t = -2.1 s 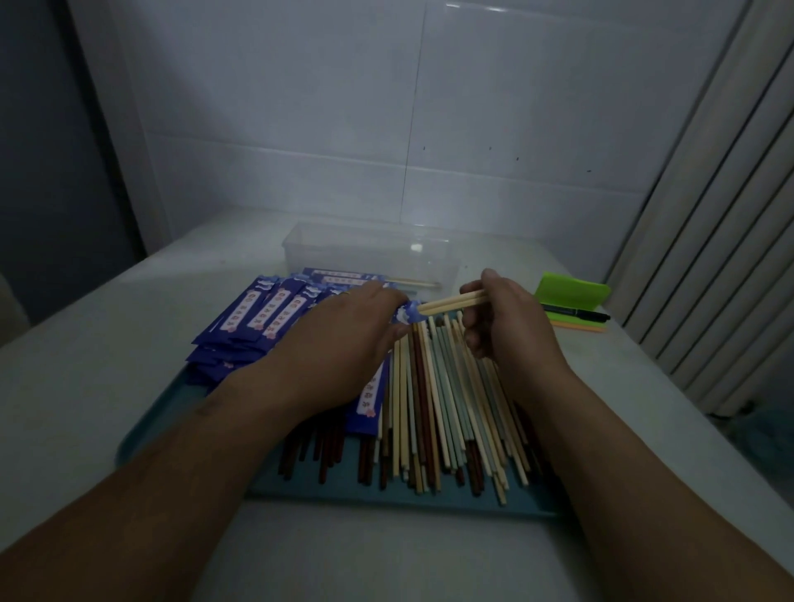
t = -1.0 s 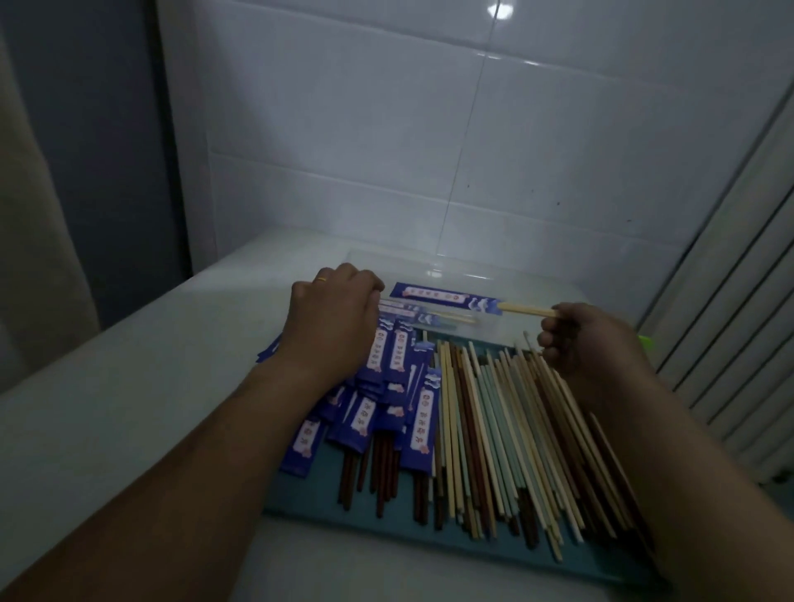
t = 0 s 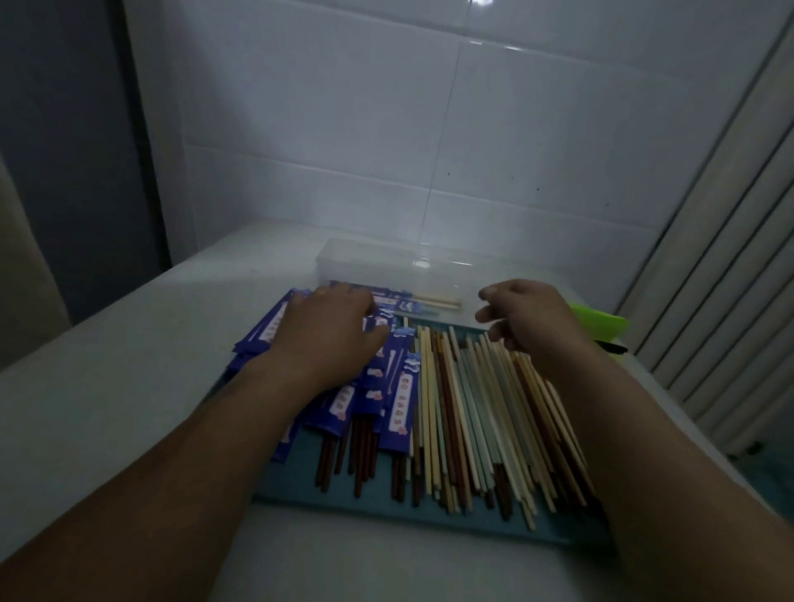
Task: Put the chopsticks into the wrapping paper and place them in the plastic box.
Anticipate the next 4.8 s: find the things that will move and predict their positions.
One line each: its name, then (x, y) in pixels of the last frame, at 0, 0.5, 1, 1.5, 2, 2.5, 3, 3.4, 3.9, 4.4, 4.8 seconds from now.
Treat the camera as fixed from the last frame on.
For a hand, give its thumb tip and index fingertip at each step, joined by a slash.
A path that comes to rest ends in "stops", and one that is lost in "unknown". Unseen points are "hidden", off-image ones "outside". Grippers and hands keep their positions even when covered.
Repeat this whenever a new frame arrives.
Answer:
pair of pale green chopsticks: hidden hidden hidden hidden hidden (480, 363) (480, 330) (472, 337) (491, 323) (539, 307) (535, 309)
blue paper chopstick sleeve: hidden (370, 323) (421, 314) (428, 335) (429, 334) (443, 324) (431, 323) (433, 320) (429, 338) (417, 333) (415, 333)
left hand: (389, 319)/(371, 307) (357, 318)/(349, 324) (419, 324)/(406, 318) (423, 348)/(419, 346) (425, 348)/(423, 344) (455, 331)/(448, 356) (446, 345)/(438, 368) (445, 321)/(444, 356) (446, 347)/(446, 331) (435, 342)/(435, 321) (431, 341)/(431, 323)
right hand: (490, 292)/(482, 299) (468, 353)/(486, 378) (454, 374)/(482, 386) (452, 374)/(465, 374) (459, 380)/(472, 381) (492, 319)/(483, 329) (497, 307)/(487, 315) (492, 312)/(488, 324) (492, 306)/(485, 326) (558, 290)/(551, 302) (559, 291)/(553, 302)

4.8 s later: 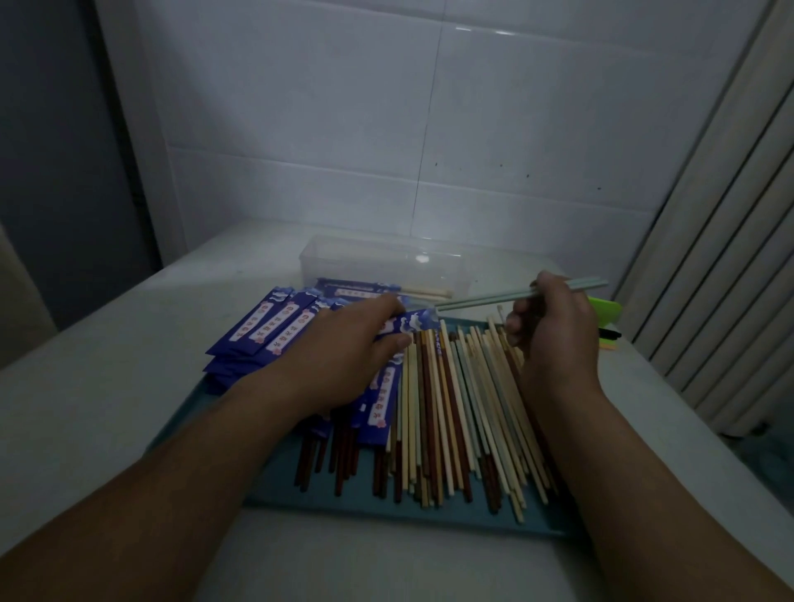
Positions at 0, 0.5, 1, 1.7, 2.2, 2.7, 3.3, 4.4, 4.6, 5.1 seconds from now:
pair of pale green chopsticks: (515, 295) (464, 307) (443, 320) (439, 325) (455, 318) (486, 262) hidden hidden hidden hidden
blue paper chopstick sleeve: (392, 325) (398, 325) (406, 330) (406, 330) (400, 323) (418, 253) (351, 283) stops
blue paper chopstick sleeve: hidden hidden hidden hidden hidden hidden hidden (375, 321) (384, 303) (400, 313)
left hand: (410, 333)/(410, 314) (416, 324)/(418, 323) (408, 324)/(407, 334) (411, 323)/(412, 328) (410, 327)/(411, 301) (333, 276)/(339, 246) (316, 271)/(321, 245) (363, 322)/(362, 320) (374, 316)/(365, 309) (394, 323)/(386, 314)
right hand: (538, 277)/(532, 288) (486, 284)/(480, 297) (494, 290)/(465, 300) (453, 302)/(429, 319) (464, 303)/(444, 313) (489, 260)/(480, 265) (428, 239)/(423, 249) (484, 360)/(498, 370) (477, 360)/(492, 369) (477, 356)/(489, 365)

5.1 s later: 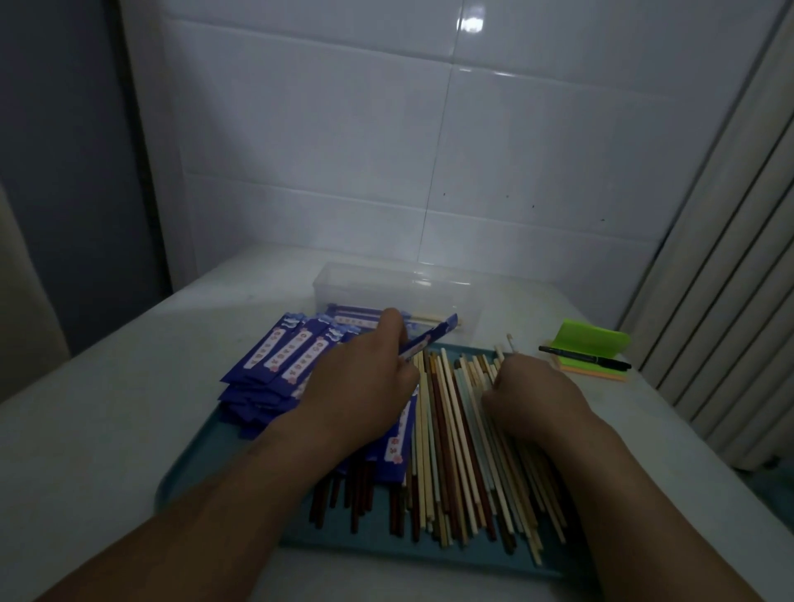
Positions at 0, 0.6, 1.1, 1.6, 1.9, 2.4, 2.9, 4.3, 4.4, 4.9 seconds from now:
pair of light wooden chopsticks: hidden hidden hidden hidden (494, 413) (499, 438) (499, 442) (497, 333) stops
blue paper chopstick sleeve: (416, 345) (417, 352) (414, 353) (418, 355) (420, 355) (420, 355) (422, 358) (423, 340) (418, 331) (416, 327)
left hand: (409, 354)/(401, 346) (410, 362)/(412, 346) (409, 363)/(413, 345) (409, 363)/(416, 345) (411, 363)/(417, 344) (413, 364)/(419, 345) (415, 365)/(420, 346) (430, 351)/(426, 378) (421, 340)/(430, 365) (419, 340)/(439, 348)
right hand: (489, 388)/(502, 398) (486, 389)/(492, 388) (480, 384)/(484, 383) (474, 391)/(493, 394) (472, 379)/(481, 393) (455, 381)/(473, 397) (455, 381)/(472, 393) (493, 321)/(483, 337) (504, 319)/(495, 331) (482, 324)/(478, 334)

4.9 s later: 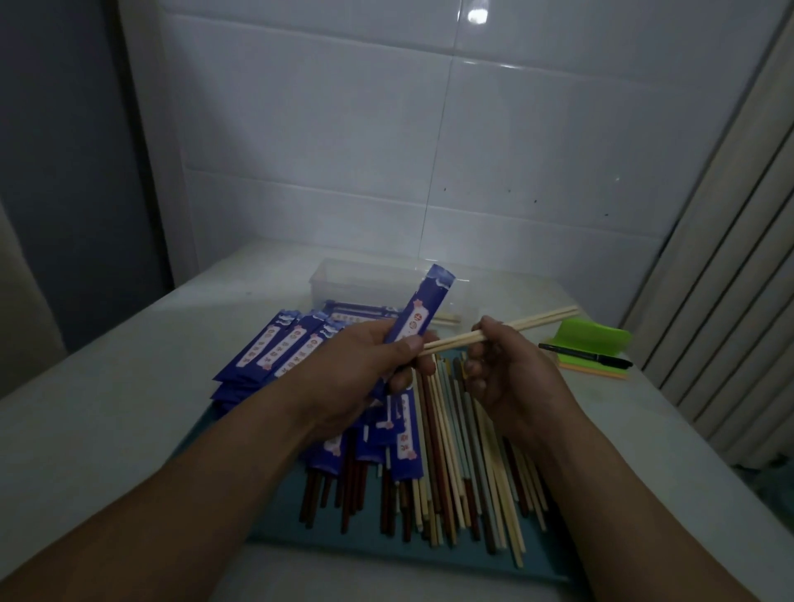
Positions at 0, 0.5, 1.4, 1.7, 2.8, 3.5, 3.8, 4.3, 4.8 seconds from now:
pair of light wooden chopsticks: (494, 331) (506, 328) (544, 312) (544, 319) (495, 338) (440, 348) (435, 346) (465, 295) (412, 282)
blue paper chopstick sleeve: (411, 323) (417, 322) (424, 345) (416, 335) (420, 355) (419, 355) (414, 353) (397, 286) (363, 288)
left hand: (413, 336)/(434, 344) (415, 330)/(435, 345) (416, 348)/(416, 352) (425, 343)/(420, 343) (419, 347)/(419, 365) (415, 345)/(415, 357) (409, 341)/(415, 347) (340, 301)/(348, 284) (334, 303)/(343, 281)
right hand: (478, 320)/(474, 330) (487, 314)/(482, 326) (495, 313)/(489, 326) (515, 307)/(514, 319) (569, 298)/(556, 309) (500, 318)/(481, 317) (495, 322)/(479, 334) (528, 288)/(510, 293) (456, 270)/(443, 281)

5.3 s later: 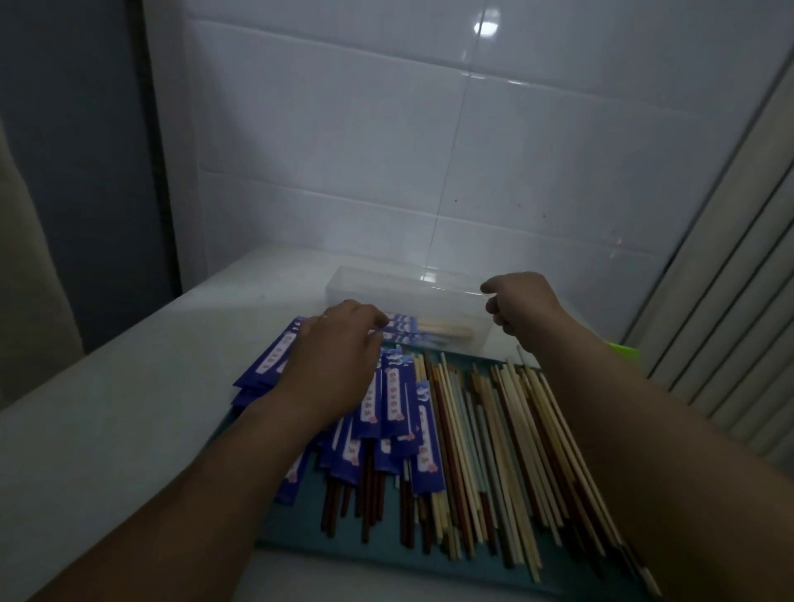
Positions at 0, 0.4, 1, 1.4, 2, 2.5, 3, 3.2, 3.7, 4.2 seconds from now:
left hand: (377, 326)/(386, 317) (445, 398)/(420, 373) (462, 420)/(431, 388) (460, 414)/(430, 388) (453, 402)/(432, 386) (441, 396)/(427, 389) (446, 404)/(419, 398) (434, 395)/(412, 398) (447, 417)/(416, 408) (441, 412)/(421, 399)
right hand: (490, 296)/(486, 298) (475, 379)/(479, 391) (456, 400)/(464, 397) (460, 396)/(469, 398) (463, 395)/(473, 397) (463, 398)/(475, 404) (452, 402)/(484, 417) (452, 389)/(480, 409) (456, 393)/(478, 409) (469, 374)/(481, 400)

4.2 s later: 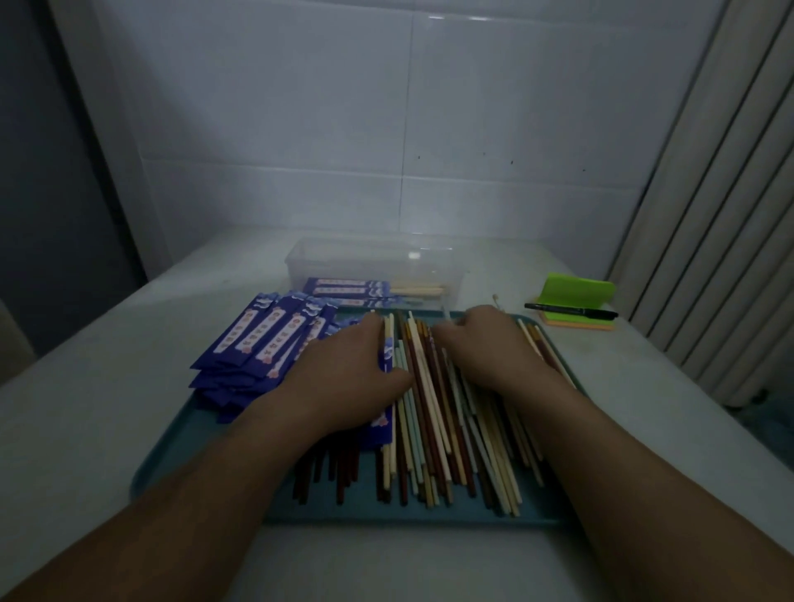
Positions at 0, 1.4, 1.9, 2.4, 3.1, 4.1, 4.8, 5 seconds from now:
pair of pale green chopsticks: (454, 369) (455, 321) (469, 309) (461, 304) (502, 299) (440, 308) hidden hidden
blue paper chopstick sleeve: (383, 397) (398, 337) (393, 327) (381, 301) (390, 331) (393, 330) (362, 377) (390, 330)
left hand: (410, 365)/(387, 354) (441, 344)/(421, 337) (408, 325)/(408, 343) (403, 308)/(421, 307) (420, 338)/(409, 328) (411, 324)/(415, 350) (410, 328)/(417, 367) (397, 307)/(399, 329)
right hand: (439, 324)/(453, 348) (455, 305)/(443, 314) (463, 292)/(457, 298) (476, 277)/(470, 294) (514, 261)/(498, 290) (488, 255)/(469, 282) (421, 293)/(408, 315) (452, 283)/(448, 306)

